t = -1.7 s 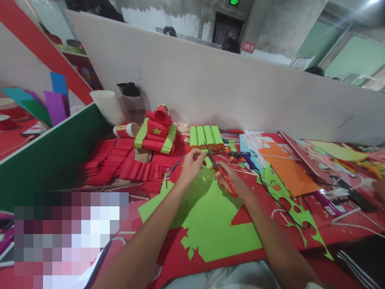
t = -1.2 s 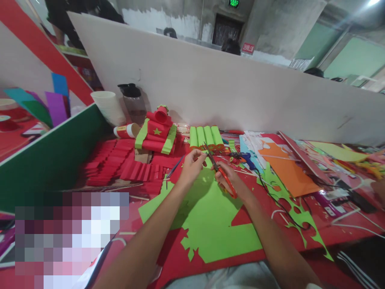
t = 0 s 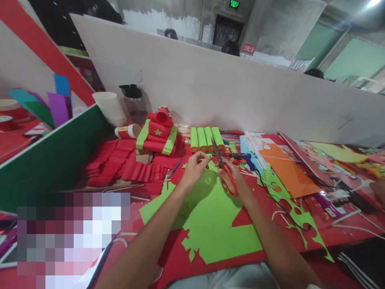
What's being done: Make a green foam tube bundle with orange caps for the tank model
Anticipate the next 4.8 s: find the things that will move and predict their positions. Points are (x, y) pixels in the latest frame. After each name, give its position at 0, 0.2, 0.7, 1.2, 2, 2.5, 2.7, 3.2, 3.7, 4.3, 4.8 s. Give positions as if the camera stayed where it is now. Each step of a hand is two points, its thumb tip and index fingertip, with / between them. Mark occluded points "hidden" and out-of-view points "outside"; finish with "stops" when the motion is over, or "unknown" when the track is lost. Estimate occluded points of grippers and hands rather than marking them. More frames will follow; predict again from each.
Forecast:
orange-handled scissors: (223, 168) (228, 165) (230, 164) (231, 164) (219, 171) stops
small green foam cutout: (210, 157) (216, 164) (217, 166) (218, 167) (206, 154) stops
left hand: (211, 158)/(207, 162) (216, 163)/(213, 167) (219, 168)/(217, 171) (219, 168)/(217, 170) (206, 155)/(204, 158) (206, 157)/(205, 160) stops
right hand: (216, 171)/(217, 169) (218, 167)/(222, 163) (220, 168)/(223, 159) (221, 166)/(224, 158) (216, 177)/(213, 172) (216, 177)/(214, 174) (217, 177)/(214, 175) (217, 176)/(213, 173) (215, 176)/(214, 175) (216, 174)/(213, 174) (217, 173)/(213, 172)

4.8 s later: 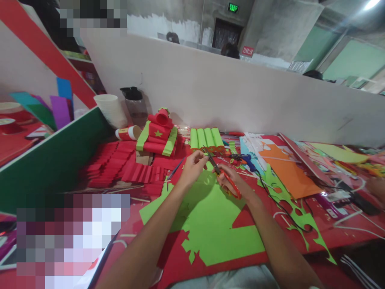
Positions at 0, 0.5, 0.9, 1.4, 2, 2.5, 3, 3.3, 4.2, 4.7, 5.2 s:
orange-handled scissors: (220, 172) (219, 173) (219, 172) (219, 172) (229, 166) (230, 165) (231, 165) (222, 168) (218, 171) stops
small green foam cutout: (206, 155) (207, 155) (207, 155) (207, 155) (216, 166) (218, 169) (218, 167) (209, 156) (204, 156) stops
left hand: (209, 158)/(205, 161) (210, 158)/(206, 162) (211, 158)/(206, 161) (212, 158)/(206, 161) (219, 169)/(214, 174) (219, 171)/(216, 174) (217, 167)/(215, 171) (210, 157)/(207, 161) (206, 157)/(204, 160) stops
right hand: (217, 174)/(213, 173) (221, 175)/(211, 172) (221, 175)/(212, 171) (217, 173)/(212, 173) (218, 169)/(222, 161) (220, 170)/(223, 159) (221, 167)/(224, 159) (218, 171)/(216, 168) (214, 176)/(213, 173) stops

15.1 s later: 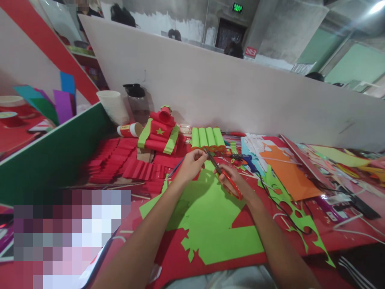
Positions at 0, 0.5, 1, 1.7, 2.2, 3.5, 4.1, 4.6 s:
orange-handled scissors: (221, 172) (221, 172) (220, 172) (218, 172) (220, 172) (219, 172) (220, 170) (228, 166)
small green foam cutout: (207, 154) (208, 154) (207, 154) (207, 154) (207, 154) (207, 154) (210, 157) (217, 171)
left hand: (209, 155)/(207, 159) (209, 155)/(207, 159) (209, 155)/(206, 158) (209, 155)/(206, 158) (209, 155)/(206, 159) (209, 155)/(207, 159) (211, 158)/(209, 162) (219, 172)/(217, 176)
right hand: (216, 174)/(214, 175) (217, 173)/(214, 175) (216, 173)/(213, 174) (216, 173)/(212, 174) (219, 175)/(213, 174) (217, 173)/(212, 173) (217, 170)/(215, 172) (219, 170)/(221, 162)

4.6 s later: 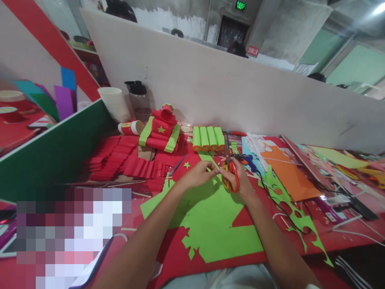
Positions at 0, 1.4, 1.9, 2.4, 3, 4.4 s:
orange-handled scissors: (229, 165) (221, 170) (220, 170) (220, 170) (230, 177) (237, 173)
small green foam cutout: (218, 170) (207, 153) (207, 153) (207, 153) (198, 155) (210, 160)
left hand: (220, 171)/(218, 175) (208, 154)/(206, 157) (208, 154)/(206, 157) (208, 155)/(206, 157) (199, 156)/(198, 158) (205, 166)/(210, 160)
right hand: (220, 169)/(222, 161) (217, 174)/(214, 171) (216, 173)/(214, 172) (217, 172)/(215, 173) (234, 184)/(229, 177) (210, 165)/(210, 162)

